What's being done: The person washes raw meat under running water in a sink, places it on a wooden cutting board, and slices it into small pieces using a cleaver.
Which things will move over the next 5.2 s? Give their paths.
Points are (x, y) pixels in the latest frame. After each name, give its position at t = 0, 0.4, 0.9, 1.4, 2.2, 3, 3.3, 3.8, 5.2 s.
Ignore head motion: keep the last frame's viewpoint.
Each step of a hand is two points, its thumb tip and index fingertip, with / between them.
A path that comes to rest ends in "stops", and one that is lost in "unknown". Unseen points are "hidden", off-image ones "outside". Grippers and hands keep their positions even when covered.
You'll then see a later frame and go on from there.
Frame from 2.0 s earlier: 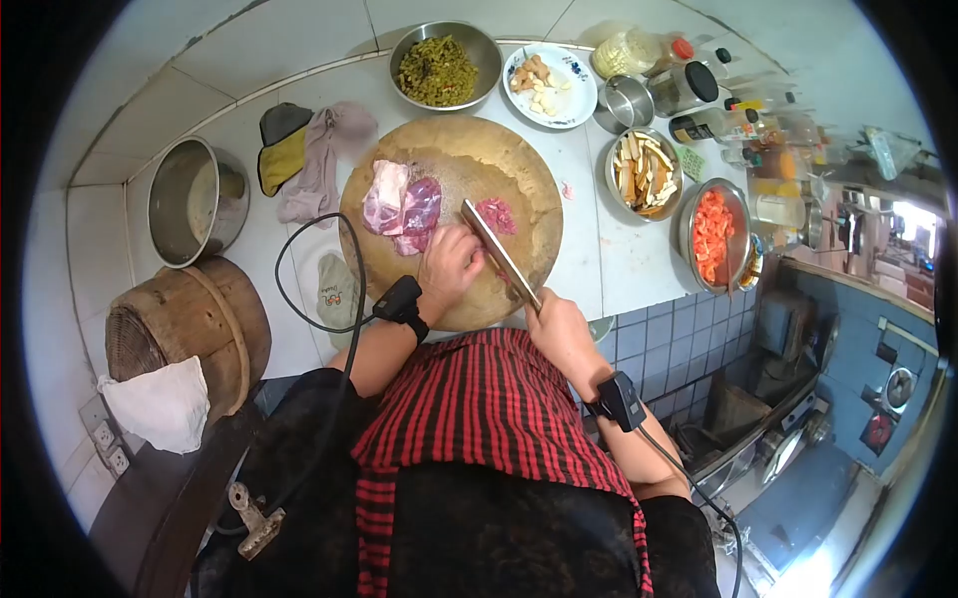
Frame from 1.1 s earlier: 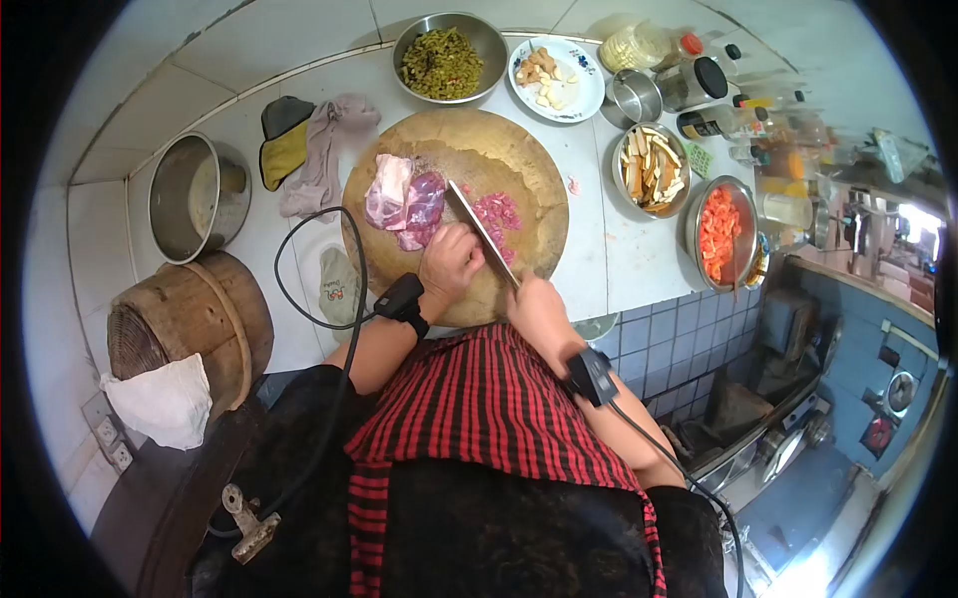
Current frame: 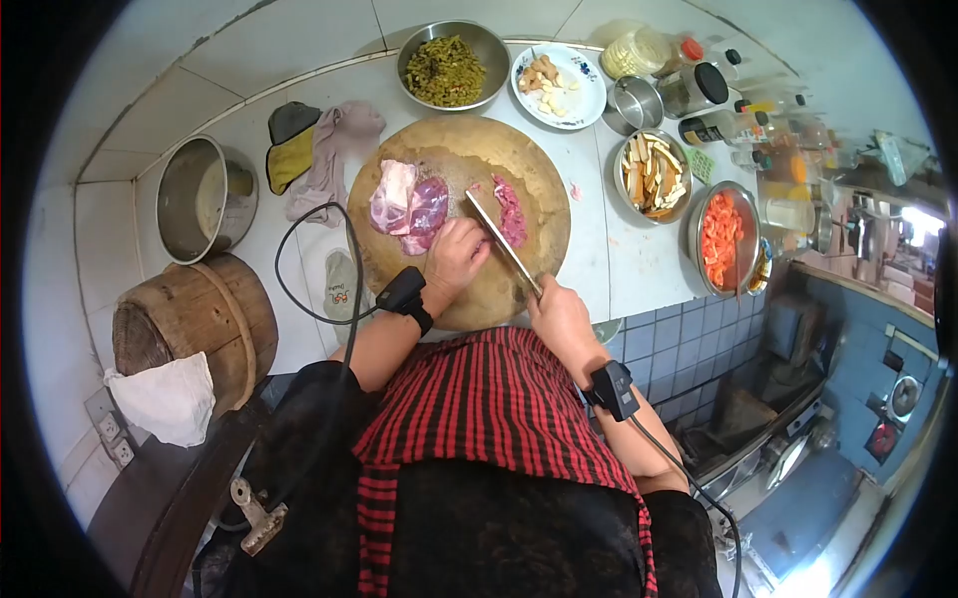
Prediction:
steel cleaver: (498, 236) (491, 197) (473, 221) (489, 250) (508, 232) (498, 236) (490, 235) (483, 207) (491, 220)
left hand: (485, 244)/(484, 236) (485, 248)/(484, 242) (478, 249)/(476, 244) (474, 259)/(472, 247) (470, 265)/(479, 246) (482, 245)/(481, 233) (481, 243)/(481, 230) (470, 220)/(465, 205) (474, 251)/(471, 242)
right hand: (531, 296)/(543, 293) (515, 254)/(526, 255) (507, 279)/(518, 277) (521, 310)/(530, 305) (535, 295)/(546, 294) (529, 296)/(541, 295) (523, 297)/(533, 286) (517, 268)/(526, 258) (528, 279)/(537, 276)

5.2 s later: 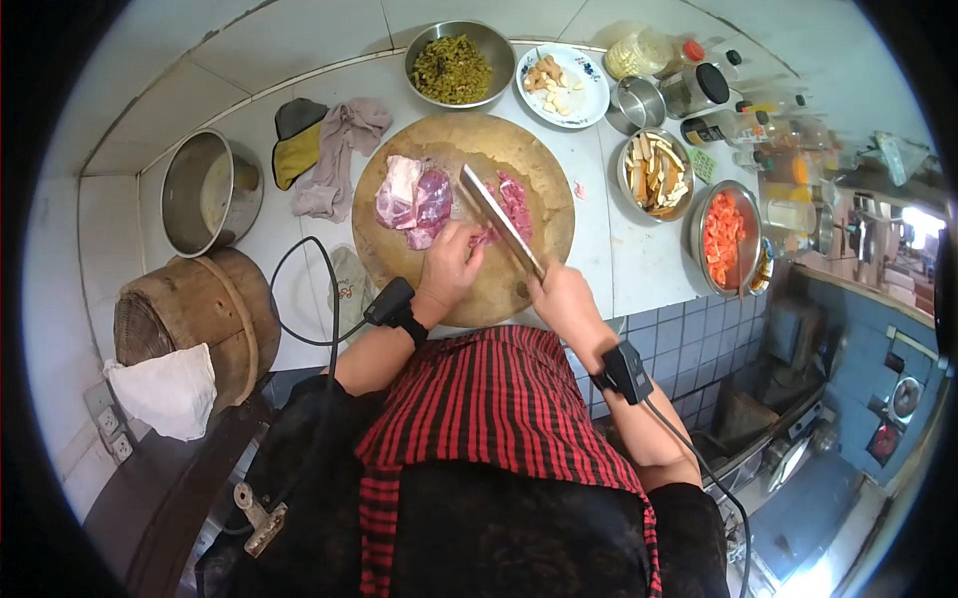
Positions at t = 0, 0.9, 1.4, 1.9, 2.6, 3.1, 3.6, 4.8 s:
steel cleaver: (497, 215) (498, 248) (496, 226) (475, 220) (499, 220) (491, 230) (487, 217) (563, 282)
left hand: (479, 246)/(477, 237) (474, 248)/(473, 237) (469, 258)/(473, 247) (473, 252)/(473, 245) (474, 226)/(473, 215) (471, 229)/(466, 226) (470, 226)/(466, 222) (545, 281)/(555, 238)
right hand: (533, 273)/(542, 271) (532, 306)/(540, 302) (525, 283)/(534, 284) (505, 277)/(512, 279) (524, 284)/(535, 285) (524, 295)/(534, 290) (513, 276)/(518, 278) (583, 289)/(589, 284)

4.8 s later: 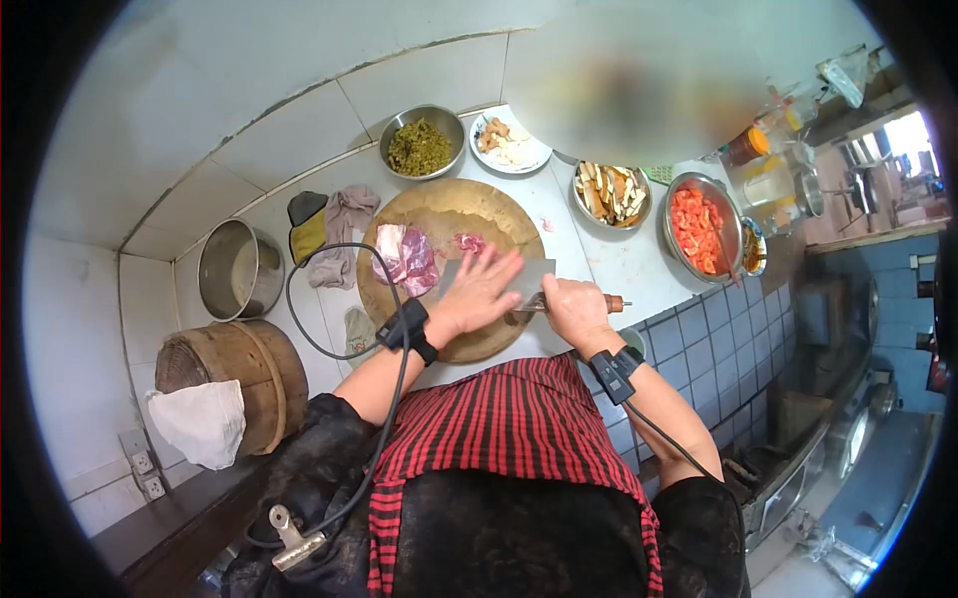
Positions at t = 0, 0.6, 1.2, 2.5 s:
steel cleaver: (516, 284) (500, 232) (557, 296) hidden
left hand: (514, 297)/(517, 261) (464, 279)/(477, 259) (582, 340)/(577, 330) (730, 497)/(729, 497)
right hand: (552, 298)/(554, 291) (521, 275)/(522, 265) (661, 461)/(660, 457) outside

